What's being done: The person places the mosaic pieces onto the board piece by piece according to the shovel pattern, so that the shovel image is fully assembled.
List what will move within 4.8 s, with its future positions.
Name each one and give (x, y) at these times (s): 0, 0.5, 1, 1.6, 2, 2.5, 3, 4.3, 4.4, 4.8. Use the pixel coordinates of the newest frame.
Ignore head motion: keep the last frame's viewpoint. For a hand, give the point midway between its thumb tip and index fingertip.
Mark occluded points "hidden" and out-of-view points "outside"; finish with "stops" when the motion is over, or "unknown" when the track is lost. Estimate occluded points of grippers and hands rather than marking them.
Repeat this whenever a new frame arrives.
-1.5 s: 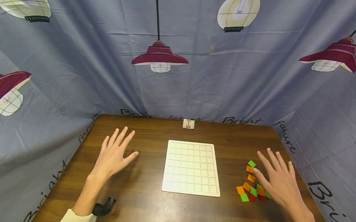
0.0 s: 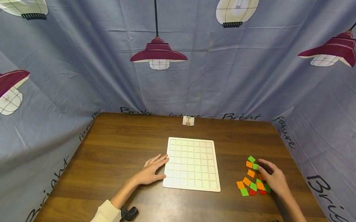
green square tile: (251, 159) (252, 159) (252, 158) (251, 157) (251, 155) (236, 149) (215, 146) (197, 143) stops
right hand: (263, 164) (257, 160) (258, 158) (257, 157) (255, 156) (241, 150) (219, 147) (200, 143) stops

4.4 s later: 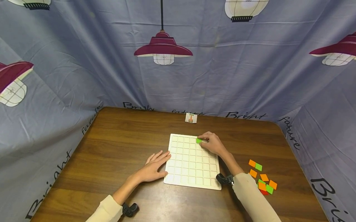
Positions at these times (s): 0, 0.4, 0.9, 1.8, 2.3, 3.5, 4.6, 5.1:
green square tile: (259, 167) (259, 167) (259, 167) (259, 167) (258, 166) (244, 149) (201, 138) (194, 140)
right hand: (202, 141) (202, 141) (213, 142) (265, 166) (262, 167) (248, 150) (204, 138) (196, 140)

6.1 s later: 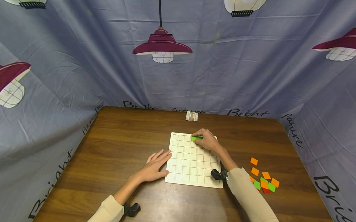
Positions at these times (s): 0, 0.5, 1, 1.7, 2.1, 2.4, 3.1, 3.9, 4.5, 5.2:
right hand: (196, 139) (200, 136) (216, 141) (262, 164) (278, 182) (276, 189) (282, 189) (278, 189) (276, 185) (276, 186)

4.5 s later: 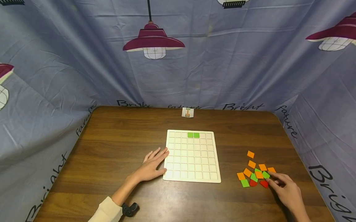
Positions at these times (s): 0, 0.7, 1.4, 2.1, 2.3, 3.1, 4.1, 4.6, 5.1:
green square tile: (266, 175) (265, 181) (266, 179) (242, 155) (226, 148) (192, 133) (185, 135) stops
right hand: (273, 178) (273, 178) (269, 181) (244, 156) (229, 148) (194, 134) (187, 135) (190, 134) (212, 136)

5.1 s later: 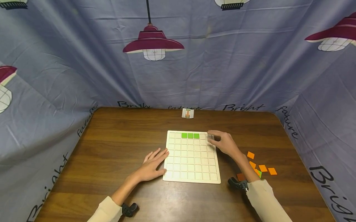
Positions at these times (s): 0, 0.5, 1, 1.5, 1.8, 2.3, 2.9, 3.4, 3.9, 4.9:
orange square tile: (251, 155) (251, 155) (251, 155) (251, 155) (251, 155) (250, 154) (249, 153) (236, 146) (210, 141) (190, 142)
right hand: (211, 137) (233, 143) (252, 150) (256, 153) (257, 156) (254, 155) (252, 154) (239, 146) (213, 142) (192, 142)

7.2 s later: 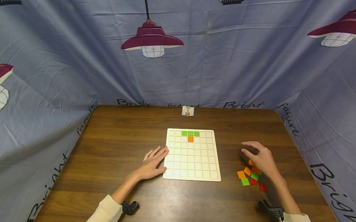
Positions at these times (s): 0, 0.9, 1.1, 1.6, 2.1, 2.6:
orange square tile: (273, 169) (273, 169) (272, 169) (273, 169) (274, 165) (256, 156)
right hand: (246, 148) (275, 167) (276, 169) (277, 170) (279, 166) (260, 156)

